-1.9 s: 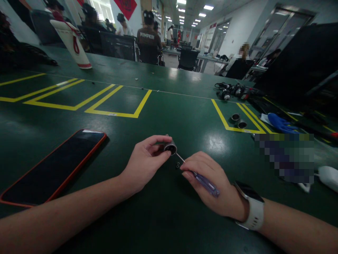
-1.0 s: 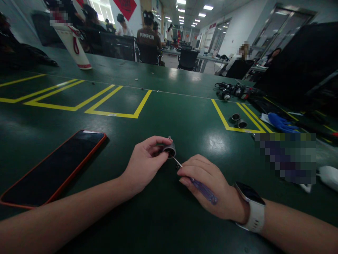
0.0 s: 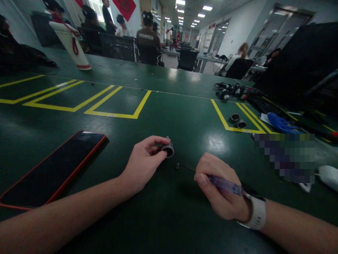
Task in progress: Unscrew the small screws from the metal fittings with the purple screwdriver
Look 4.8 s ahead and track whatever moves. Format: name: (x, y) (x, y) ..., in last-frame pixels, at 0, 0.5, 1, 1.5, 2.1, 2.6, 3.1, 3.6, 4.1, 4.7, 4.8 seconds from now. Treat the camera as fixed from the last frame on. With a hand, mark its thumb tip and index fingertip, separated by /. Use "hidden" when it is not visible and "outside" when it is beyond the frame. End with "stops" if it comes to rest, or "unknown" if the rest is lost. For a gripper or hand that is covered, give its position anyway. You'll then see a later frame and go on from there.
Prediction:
purple screwdriver: (215, 181) (204, 171) (215, 173) (196, 182) (194, 188) (210, 168) (208, 169) (204, 180) (200, 179) (200, 183) (200, 183)
right hand: (198, 177)/(197, 186) (190, 171)/(192, 182) (199, 171)/(194, 179) (182, 181)/(176, 177) (180, 183)/(176, 181) (196, 165)/(197, 179) (192, 165)/(197, 181) (189, 178)/(182, 179) (185, 179)/(178, 175) stops

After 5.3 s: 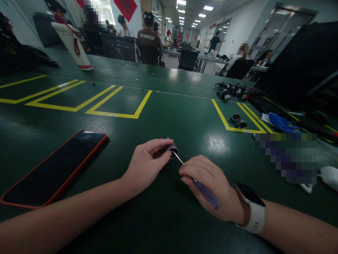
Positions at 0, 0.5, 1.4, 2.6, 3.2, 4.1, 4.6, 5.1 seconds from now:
metal cylindrical fitting: (172, 151) (171, 151) (170, 151) (171, 149) (171, 147) (173, 149) (171, 159) (171, 153)
purple screwdriver: (199, 185) (199, 184) (199, 187) (195, 181) (193, 179) (202, 172) (203, 164) (204, 166)
left hand: (173, 153)/(175, 141) (171, 151)/(174, 143) (171, 153)/(173, 143) (171, 150)/(172, 139) (171, 151)/(173, 138) (171, 151)/(179, 143) (172, 162)/(180, 155) (171, 163)/(179, 148)
right hand: (186, 182)/(177, 179) (186, 182)/(178, 179) (184, 183)/(179, 183) (184, 179)/(177, 176) (186, 176)/(174, 172) (191, 170)/(180, 170) (190, 167)/(184, 171) (191, 168)/(183, 172)

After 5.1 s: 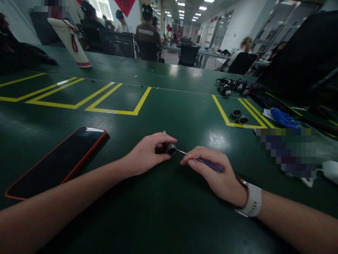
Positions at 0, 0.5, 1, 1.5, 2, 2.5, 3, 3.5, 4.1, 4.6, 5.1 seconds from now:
left hand: (170, 158)/(178, 143) (171, 158)/(180, 145) (172, 159)/(178, 143) (172, 157)/(179, 142) (172, 156)/(178, 141) (173, 155)/(177, 140) (173, 155)/(177, 139) (173, 151)/(176, 136) (169, 149)/(176, 137) (168, 153)/(182, 149) (169, 150)/(175, 135)
right hand: (190, 162)/(182, 166) (189, 162)/(184, 171) (187, 161)/(180, 164) (189, 162)/(183, 166) (187, 162)/(179, 163) (188, 164)/(184, 169) (188, 163)/(182, 166) (190, 163)/(183, 165) (194, 163)/(192, 172) stops

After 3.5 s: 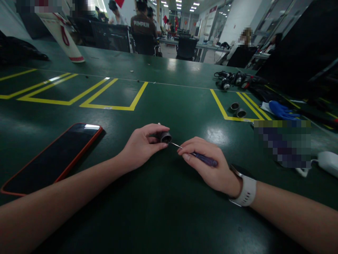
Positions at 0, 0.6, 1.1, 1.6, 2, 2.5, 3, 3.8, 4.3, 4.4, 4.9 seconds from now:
purple screwdriver: (197, 155) (200, 156) (200, 156) (200, 155) (197, 156) (211, 154) (198, 162) (195, 141) (197, 147) (199, 144) (198, 144)
left hand: (168, 145)/(171, 130) (164, 143)/(172, 131) (163, 146)/(178, 142) (165, 143)/(171, 129) (169, 141)/(168, 123) (171, 148)/(173, 130) stops
right hand: (185, 155)/(178, 157) (189, 155)/(187, 164) (188, 156)/(185, 164) (189, 155)/(186, 164) (185, 157)/(182, 163) (199, 154)/(196, 161) (185, 159)/(180, 165) (189, 142)/(185, 143) (185, 148)/(179, 150) (187, 147)/(182, 148) (189, 146)/(185, 147)

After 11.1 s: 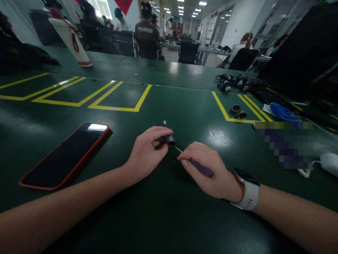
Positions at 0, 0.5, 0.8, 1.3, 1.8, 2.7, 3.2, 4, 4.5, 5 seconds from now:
purple screwdriver: (195, 164) (193, 160) (193, 163) (191, 167) (192, 169) (197, 169) (208, 152) (202, 151) (192, 166) (193, 172)
left hand: (168, 144)/(176, 134) (169, 142)/(172, 131) (170, 141)/(170, 130) (170, 141)/(170, 132) (170, 142)/(171, 133) (172, 142)/(171, 133) (170, 139)/(169, 128) (171, 141)/(171, 129) (169, 143)/(173, 131) (171, 144)/(173, 134)
right hand: (185, 162)/(177, 165) (183, 159)/(174, 159) (183, 162)/(174, 160) (183, 166)/(175, 164) (184, 168)/(175, 165) (188, 167)/(178, 168) (198, 156)/(197, 164) (190, 152)/(186, 157) (182, 166)/(176, 167) (182, 170)/(176, 169)

